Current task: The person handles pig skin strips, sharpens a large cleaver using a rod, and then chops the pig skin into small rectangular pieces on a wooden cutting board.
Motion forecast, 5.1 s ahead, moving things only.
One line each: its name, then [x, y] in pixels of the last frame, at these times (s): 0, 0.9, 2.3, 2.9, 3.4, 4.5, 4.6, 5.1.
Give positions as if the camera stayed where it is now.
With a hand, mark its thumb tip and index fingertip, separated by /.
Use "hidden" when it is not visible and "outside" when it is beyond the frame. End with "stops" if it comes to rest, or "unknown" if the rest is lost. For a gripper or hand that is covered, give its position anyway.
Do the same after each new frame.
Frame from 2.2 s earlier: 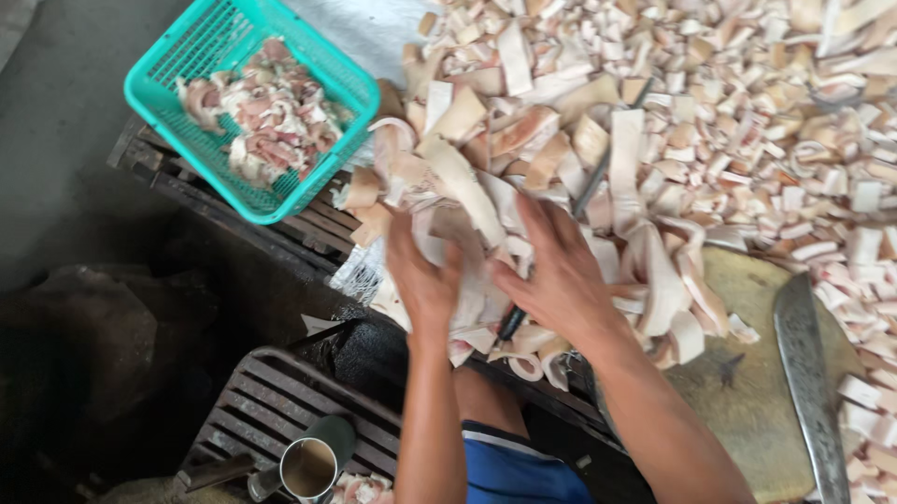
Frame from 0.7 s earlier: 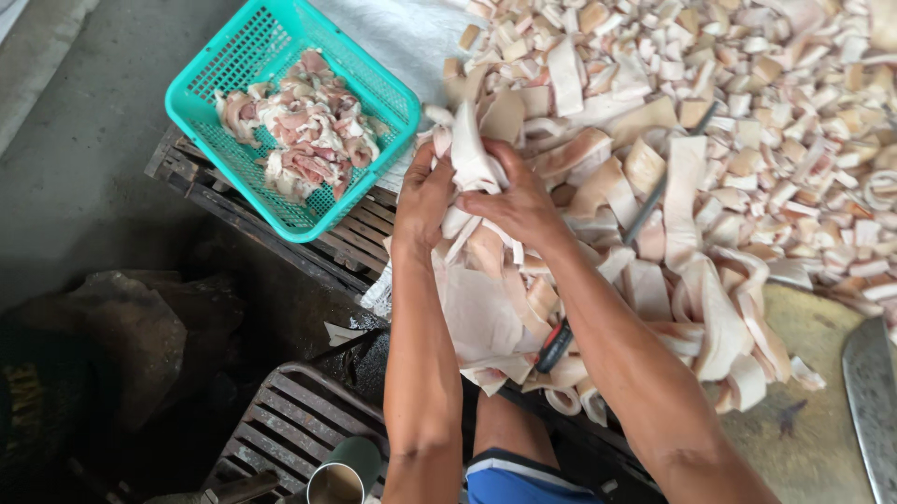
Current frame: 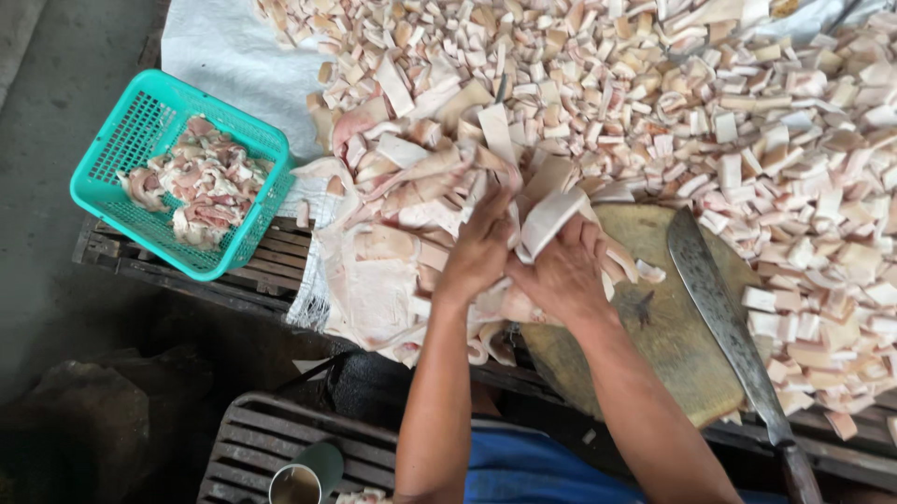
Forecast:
large cleaver: [737, 350] [750, 384] [721, 354] [718, 369] [807, 362] outside outside [682, 449]
sharpening rod with black and red handle: [500, 92] [500, 92] hidden [432, 231] [385, 412] [642, 485] [675, 499] [766, 458]
bunch of pig skin strips: [540, 217] [566, 251] stops
left hand: [507, 213]/[513, 181] [460, 311]/[445, 294] [488, 238]/[475, 206] [398, 300]/[373, 300] outside/[284, 486] outside outside outside
right hand: [507, 255]/[534, 206] [754, 443]/[764, 432] [740, 456]/[738, 445] [739, 478]/[726, 478] [786, 500]/outside outside outside outside

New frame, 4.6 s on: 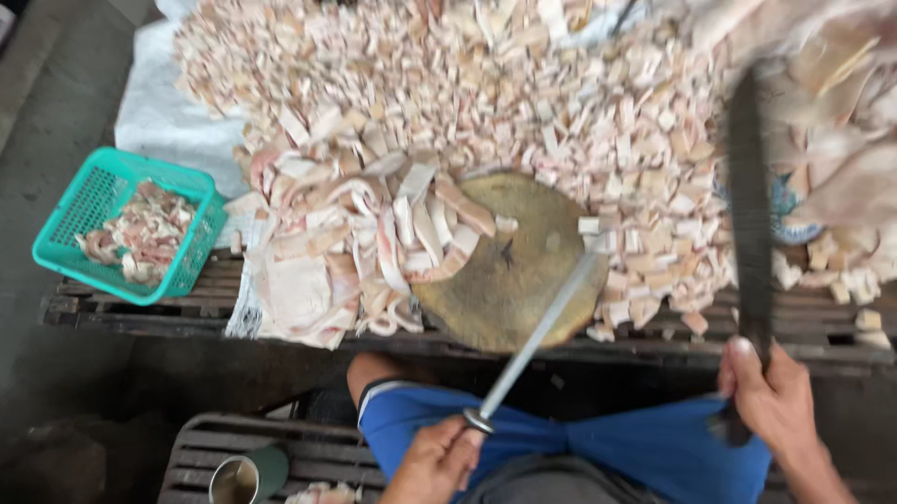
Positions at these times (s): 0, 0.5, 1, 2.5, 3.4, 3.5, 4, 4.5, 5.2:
large cleaver: [753, 252] [552, 351] [650, 348] [732, 191] [470, 357] [439, 354] [787, 165] [730, 175] [659, 299]
sharpening rod with black and red handle: [521, 358] [555, 300] [528, 334] [575, 323] [530, 300] [542, 293] [588, 338] [582, 325] [502, 336]
left hand: [478, 433]/[479, 447] [507, 386]/[504, 407] [500, 415]/[503, 432] [509, 401]/[508, 405] [491, 386]/[493, 404] [497, 392]/[496, 413] [512, 416]/[507, 413] [515, 394]/[519, 386] [471, 403]/[472, 426]
right hand: [739, 347]/[729, 374] [591, 414]/[599, 410] [663, 366]/[676, 368] [671, 312]/[651, 342] [556, 408]/[561, 391] [562, 375]/[559, 358] [718, 290]/[703, 310] [664, 301]/[648, 324] [690, 351]/[696, 334]

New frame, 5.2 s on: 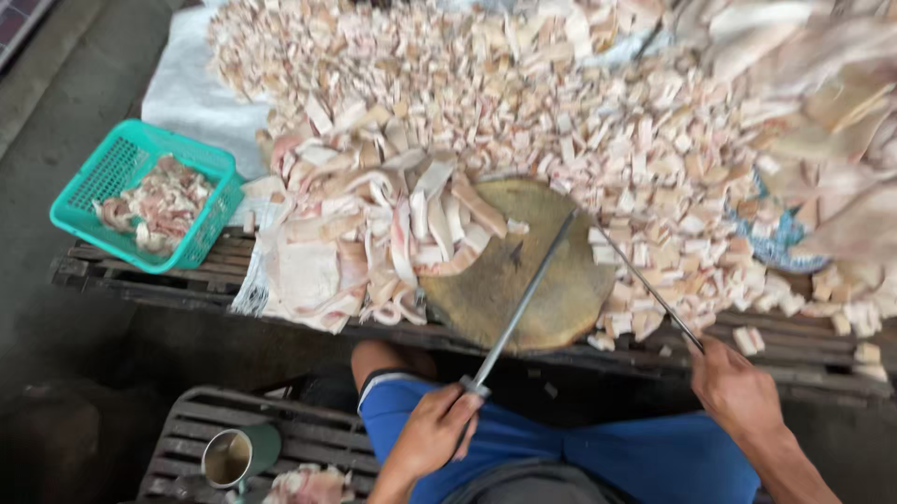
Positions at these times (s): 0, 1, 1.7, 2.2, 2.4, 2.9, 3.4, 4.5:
large cleaver: [662, 302] [474, 252] [470, 221] [513, 236] [557, 245] [648, 281] [663, 296] [599, 303]
sharpening rod with black and red handle: [509, 330] [389, 234] [350, 171] [325, 157] [336, 144] [375, 185] stops
long white pig skin strip with pink end: hidden hidden hidden hidden hidden [536, 233] [551, 284] [497, 302]
left hand: [474, 396]/[474, 419] [383, 305]/[384, 318] [345, 208]/[332, 211] [350, 189]/[351, 169] [372, 179]/[369, 173] [532, 234]/[541, 236] [528, 292]/[536, 294] [465, 312]/[472, 315]
right hand: [690, 355]/[697, 338] [484, 314]/[477, 326] [470, 266]/[462, 273] [514, 280]/[507, 290] [558, 300]/[566, 274] [654, 360]/[672, 323] [669, 372]/[688, 335] [630, 383]/[636, 339]

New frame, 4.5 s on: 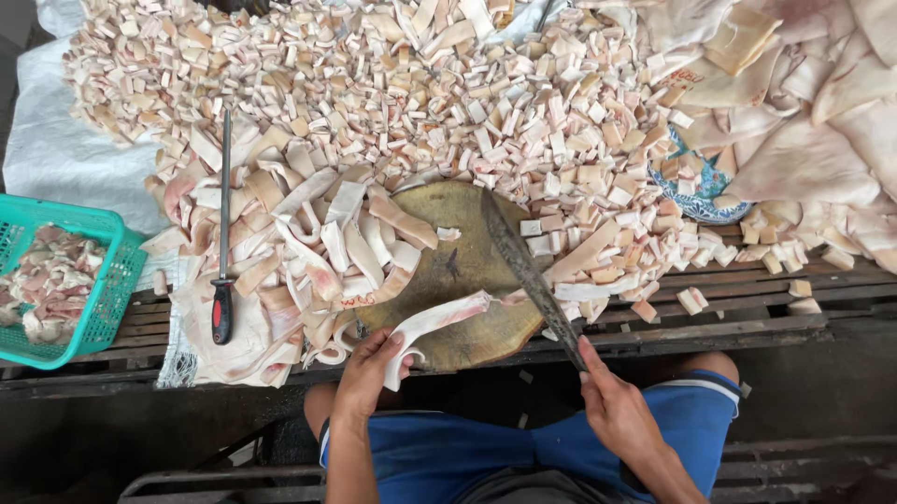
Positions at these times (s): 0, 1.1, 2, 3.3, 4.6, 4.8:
large cleaver: [544, 301] [638, 308] [550, 305] [573, 298] [542, 309] [588, 279]
long white pig skin strip with pink end: [432, 321] [380, 321] stops
tan and white pig skin strip: [582, 256] [587, 250] [421, 295] [481, 329] [486, 334] [491, 327]
left hand: [400, 333]/[410, 334] [571, 261]/[565, 235] [438, 299]/[429, 293] [496, 337]/[487, 314] [470, 344]/[459, 330] [476, 340]/[465, 329]
right hand: [586, 383]/[586, 335] [651, 391]/[668, 353] [612, 416]/[620, 379] [610, 371]/[608, 323] [600, 396]/[591, 347] [629, 389]/[640, 345]

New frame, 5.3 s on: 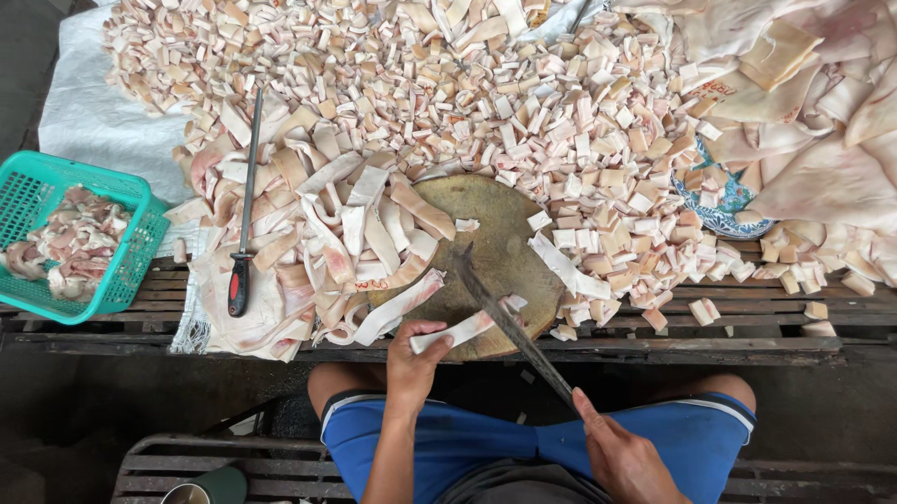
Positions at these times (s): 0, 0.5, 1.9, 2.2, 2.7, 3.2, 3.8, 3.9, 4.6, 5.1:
large cleaver: [526, 343] [577, 296] [523, 301] [582, 276] [573, 287] [554, 296] [520, 342] [533, 327] [582, 279] [573, 305]
long white pig skin strip with pink end: [398, 305] [398, 305] [398, 305] [398, 305] [398, 305] [398, 305] [395, 304] [394, 305] [491, 329] [494, 334]
tan and white pig skin strip: [467, 328] [471, 322] [506, 304] [506, 307] [505, 308] [507, 306] [526, 299] [537, 291] hidden hidden
left hand: [448, 340]/[438, 330] [447, 335]/[435, 325] [490, 335]/[472, 310] [485, 334]/[474, 312] [490, 332]/[479, 313] [497, 332]/[485, 314] [407, 319]/[367, 301] [406, 319]/[368, 304] [489, 346]/[479, 327] [491, 348]/[481, 326]
right hand: [585, 434]/[581, 388] [620, 405]/[632, 366] [582, 402]/[569, 347] [614, 388]/[630, 352] [609, 399]/[622, 365] [594, 405]/[606, 371] [583, 419]/[573, 377] [587, 402]/[581, 358] [623, 386]/[636, 346] [619, 404]/[625, 364]

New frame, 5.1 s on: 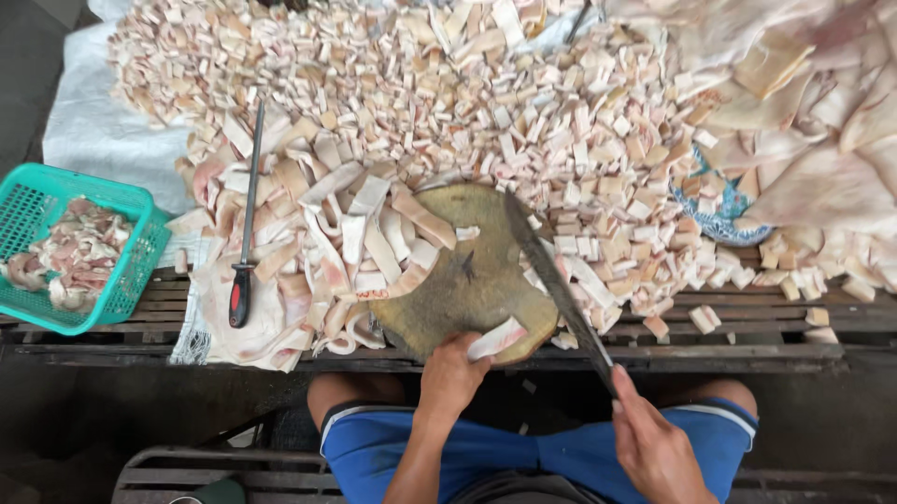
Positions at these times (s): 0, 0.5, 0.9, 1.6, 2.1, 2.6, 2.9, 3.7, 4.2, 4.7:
large cleaver: [572, 311] [555, 315] [527, 326] [561, 304] [560, 301] [562, 297] [521, 328] [622, 297] [662, 297] [534, 360]
long white pig skin strip with pink end: [491, 343] [489, 338] [498, 327] [495, 334] [492, 330] [497, 325] [493, 327] hidden hidden hidden
white pig skin strip: [590, 281] [590, 281] [590, 281] [590, 281] [590, 281] [590, 281] [590, 281] [590, 281] [511, 279] [421, 277]
left hand: [490, 355]/[480, 334] [494, 348]/[484, 327] [502, 339]/[490, 315] [488, 364]/[475, 334] [485, 352]/[478, 335] [494, 343]/[484, 329] [494, 345]/[484, 330] [560, 295]/[575, 271] [583, 275]/[593, 255] [429, 263]/[415, 256]
right hand: [620, 410]/[626, 370] [605, 409]/[605, 364] [586, 415]/[572, 362] [611, 407]/[615, 365] [609, 411]/[614, 369] [611, 409]/[620, 373] [587, 418]/[572, 366] [636, 374]/[649, 330] [661, 367]/[681, 327] [611, 431]/[593, 387]

